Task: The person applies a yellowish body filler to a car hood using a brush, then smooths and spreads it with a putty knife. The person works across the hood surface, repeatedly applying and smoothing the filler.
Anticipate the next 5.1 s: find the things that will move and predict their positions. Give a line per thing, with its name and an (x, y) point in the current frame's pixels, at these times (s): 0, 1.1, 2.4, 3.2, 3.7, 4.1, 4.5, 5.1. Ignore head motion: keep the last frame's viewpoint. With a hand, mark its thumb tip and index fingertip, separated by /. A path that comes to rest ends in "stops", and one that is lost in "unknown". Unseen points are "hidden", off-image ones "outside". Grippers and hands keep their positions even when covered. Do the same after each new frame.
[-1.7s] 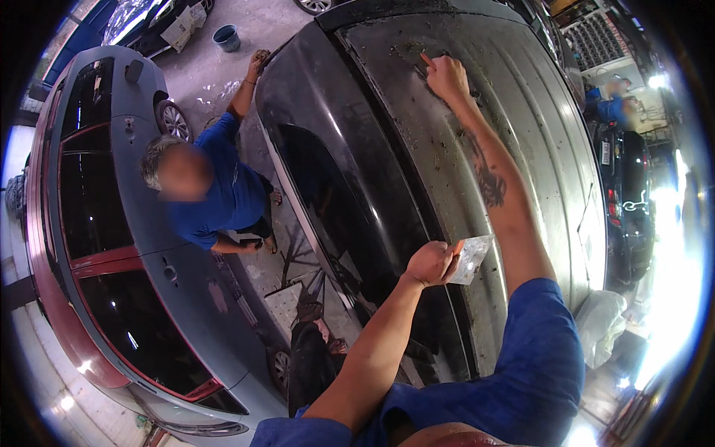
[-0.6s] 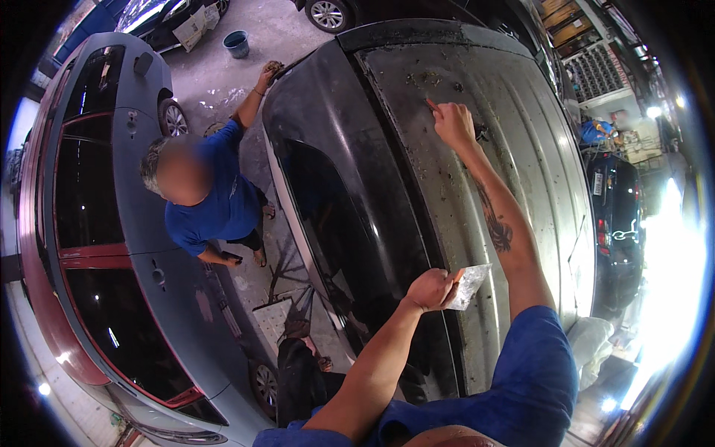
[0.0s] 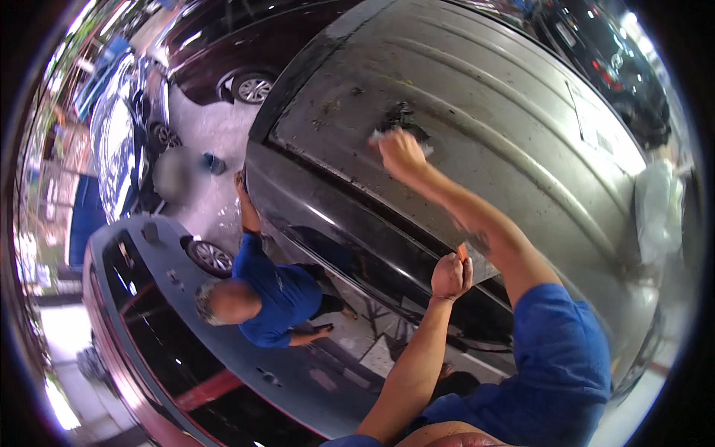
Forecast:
metal putty knife with orange handle: (474, 260) (474, 252) (475, 253) (480, 250) (481, 250) (487, 234) stops
metal putty knife with orange handle: (393, 139) (460, 112) (448, 155) (453, 130) (454, 128) (395, 183) (363, 169) (346, 165)
left hand: (469, 260)/(463, 261) (460, 260)/(454, 258) (462, 257)/(455, 262) (468, 253)/(462, 252) (469, 257)/(463, 255) (475, 258)/(469, 244) (471, 255)/(471, 235) (485, 258)/(470, 231)
right hand: (387, 144)/(374, 137) (468, 123)/(468, 120) (453, 165)/(451, 159) (460, 140)/(460, 139) (459, 148)/(453, 143) (389, 201)/(390, 195) (363, 189)/(364, 184) (339, 169)/(342, 166)

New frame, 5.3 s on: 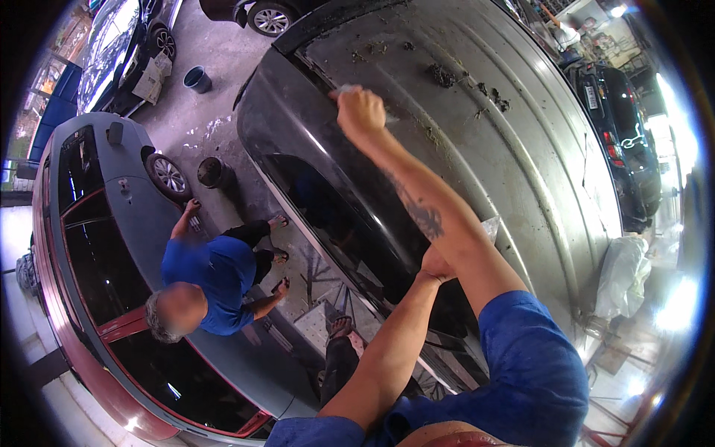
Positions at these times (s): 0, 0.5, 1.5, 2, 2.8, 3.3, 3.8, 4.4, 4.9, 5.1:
metal putty knife with orange handle: (489, 230) hidden hidden (479, 234) hidden hidden (468, 253) (478, 247) (479, 248) (482, 243)
metal putty knife with orange handle: (351, 92) (389, 59) (411, 50) (374, 70) (360, 44) (354, 31) (356, 33) (363, 28) (355, 43) (355, 53)
left hand: (476, 260)/(472, 228) (472, 253)/(470, 235) (468, 261)/(467, 245) (459, 258)/(456, 245) (458, 259)/(457, 246) (467, 251)/(462, 246) (467, 252)/(464, 242) (471, 252)/(472, 234) stops
right hand: (344, 102)/(348, 101) (349, 48)/(351, 47) (380, 26)/(380, 28) (343, 56)/(345, 56) (360, 48)/(359, 49) (363, 39)/(359, 39) (359, 34)/(359, 34) (369, 33)/(370, 33) (364, 52)/(363, 52) (363, 51)/(362, 51)

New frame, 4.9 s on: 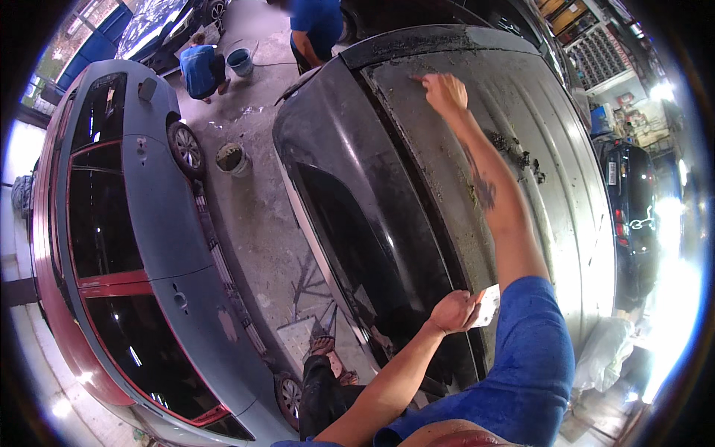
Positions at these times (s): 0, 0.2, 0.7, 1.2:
metal putty knife with orange handle: (421, 78) (419, 89) (426, 126) (390, 106)
right hand: (427, 91)/(427, 90) (427, 89)/(426, 89) (433, 123)/(429, 120) (389, 113)/(390, 119)

